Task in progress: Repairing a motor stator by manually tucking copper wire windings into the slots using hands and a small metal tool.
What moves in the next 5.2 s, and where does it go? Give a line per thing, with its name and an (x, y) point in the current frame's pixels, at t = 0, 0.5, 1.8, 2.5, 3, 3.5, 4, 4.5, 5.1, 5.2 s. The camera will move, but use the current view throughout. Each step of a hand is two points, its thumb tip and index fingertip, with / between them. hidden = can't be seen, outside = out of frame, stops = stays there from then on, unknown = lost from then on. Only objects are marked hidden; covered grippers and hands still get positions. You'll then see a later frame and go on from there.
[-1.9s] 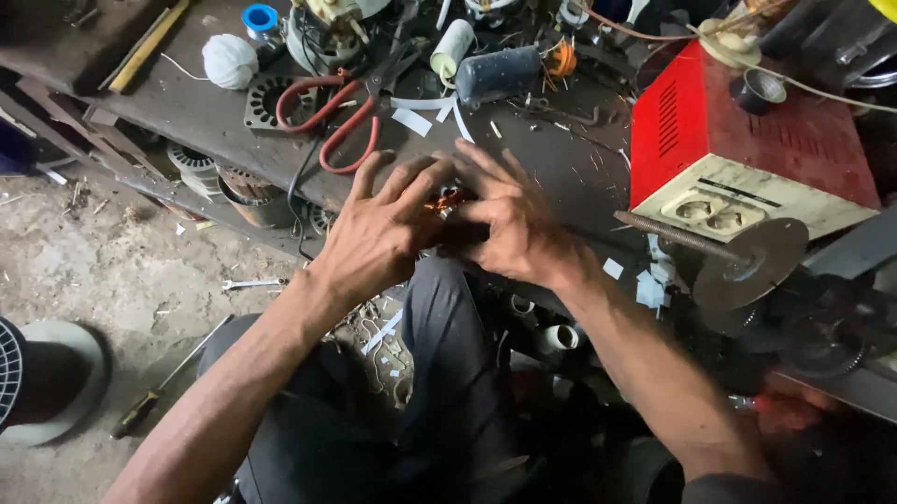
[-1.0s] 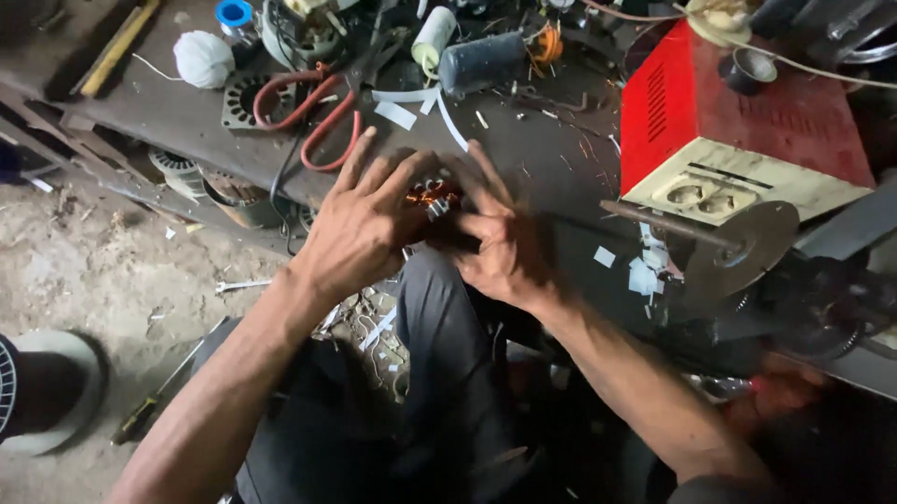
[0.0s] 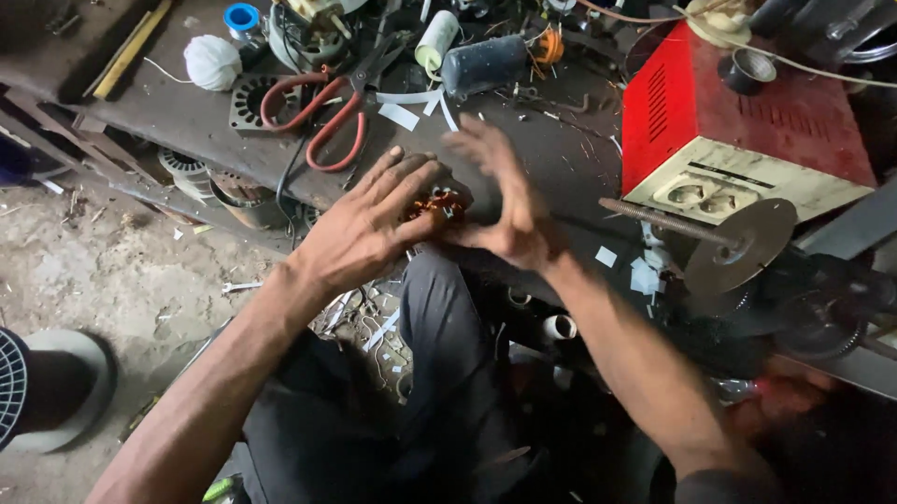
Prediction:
motor stator with copper windings: (436, 207) (444, 205) (428, 206) (451, 198) (436, 196) stops
small dark metal blade tool: hidden hidden hidden hidden hidden hidden (350, 178) (350, 178) (382, 204) (387, 208)
left hand: (417, 224)/(433, 219) (410, 215)/(439, 200) (413, 241)/(414, 169) (425, 208)/(461, 164) (429, 230)/(417, 134) (458, 233)/(470, 190) (483, 281)/(491, 272) (397, 266)/(401, 278) (351, 141)/(348, 125) (331, 132)/(337, 118)
right hand: (441, 238)/(459, 135) (428, 251)/(415, 151) (438, 237)/(430, 163) (453, 247)/(442, 142) (485, 231)/(459, 207) (520, 239)/(503, 181) (534, 234)/(536, 215) (542, 210)/(545, 197) (537, 207)/(538, 195) (537, 203)/(535, 195)

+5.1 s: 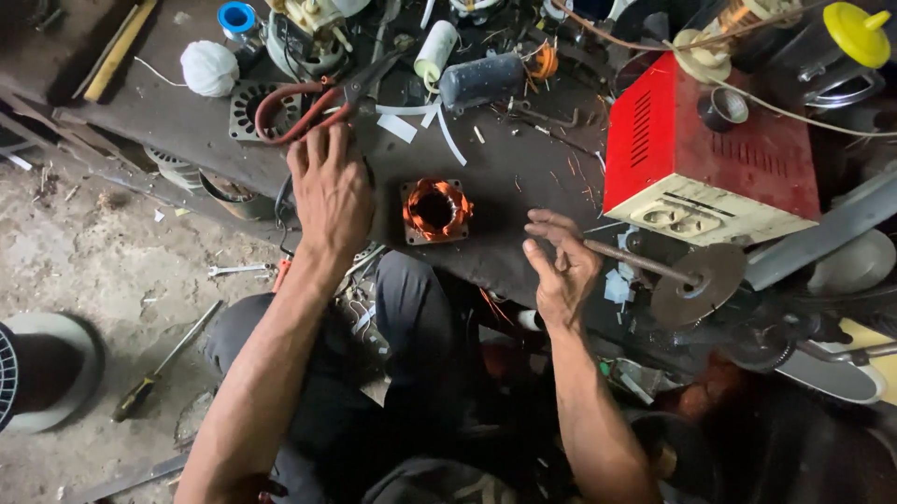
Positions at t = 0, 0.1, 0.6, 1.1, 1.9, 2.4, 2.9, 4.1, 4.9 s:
small dark metal blade tool: (384, 223) (390, 228) (418, 254) (429, 256) stops
left hand: (357, 166)/(354, 150) (341, 163)/(346, 149) (408, 269)/(411, 259) (415, 251)/(419, 245) (423, 253)/(426, 246) stops
right hand: (527, 235)/(528, 225) (527, 233)/(525, 225) (443, 255)/(445, 249) (449, 265)/(441, 264) (441, 243)/(437, 243) (445, 240)/(443, 242) (444, 259)/(446, 263) (447, 247)/(441, 247) (449, 247)/(446, 247)

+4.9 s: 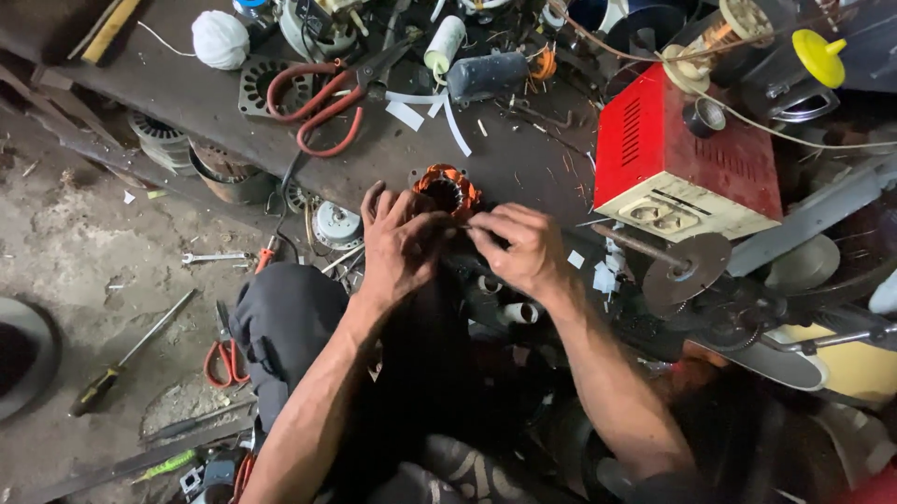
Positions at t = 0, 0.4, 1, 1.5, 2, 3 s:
small dark metal blade tool: (455, 230) (454, 231) (440, 230) (433, 226) (422, 227) (398, 230)
left hand: (455, 231)/(448, 227) (453, 234)/(447, 230) (420, 236)/(429, 230) (417, 236)/(421, 231) (421, 225)/(418, 225) (405, 247)/(393, 262)

